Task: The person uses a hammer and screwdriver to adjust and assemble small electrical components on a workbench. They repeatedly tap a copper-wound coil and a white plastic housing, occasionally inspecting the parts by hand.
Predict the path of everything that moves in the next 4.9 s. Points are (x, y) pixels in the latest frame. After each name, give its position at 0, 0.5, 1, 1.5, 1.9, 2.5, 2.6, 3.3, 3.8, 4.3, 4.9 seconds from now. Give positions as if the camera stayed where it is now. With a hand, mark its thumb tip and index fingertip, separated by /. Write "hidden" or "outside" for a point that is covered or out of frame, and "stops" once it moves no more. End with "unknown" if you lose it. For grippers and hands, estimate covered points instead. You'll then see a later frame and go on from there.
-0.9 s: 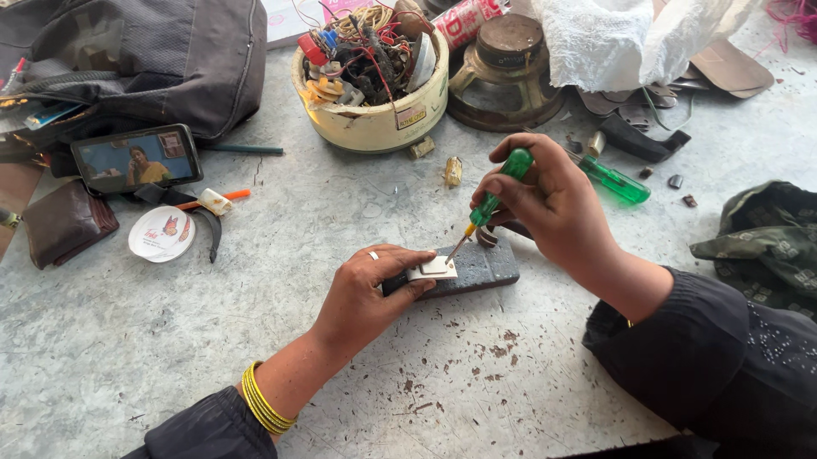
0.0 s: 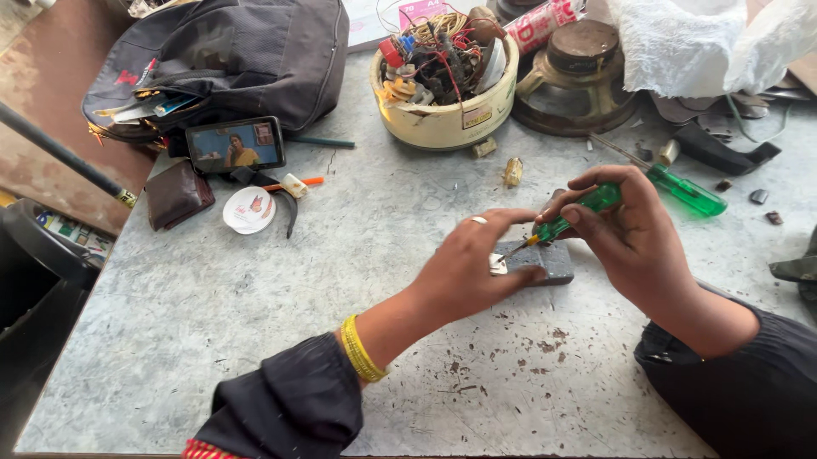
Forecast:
green screwdriver with yellow collar: (557, 226) (562, 236) (553, 247) (558, 246) (560, 243) (553, 242) (551, 243) (558, 242) (559, 239) (576, 230) (566, 237)
hammer: (548, 210) (548, 210) (548, 210) (548, 210) (548, 210) (548, 210) (548, 210) (548, 210) (548, 210) (548, 210) (631, 179)
left hand: (539, 278)/(526, 220) (518, 286)/(530, 221) (521, 295)/(528, 222) (512, 281)/(525, 211) (495, 263)/(522, 206) (501, 268)/(520, 232) (504, 273)/(518, 238) (504, 298)/(512, 238) (513, 301)/(518, 235) (566, 256)/(586, 233) (562, 257)/(584, 229)
right hand: (574, 213)/(578, 187) (588, 228)/(594, 200) (585, 241)/(589, 211) (584, 239)/(585, 218) (588, 235)/(594, 216) (575, 239)/(592, 218) (575, 238)/(593, 219) (580, 230)/(597, 212) (577, 225)/(593, 207) (604, 220)/(592, 171) (641, 222)/(642, 188)

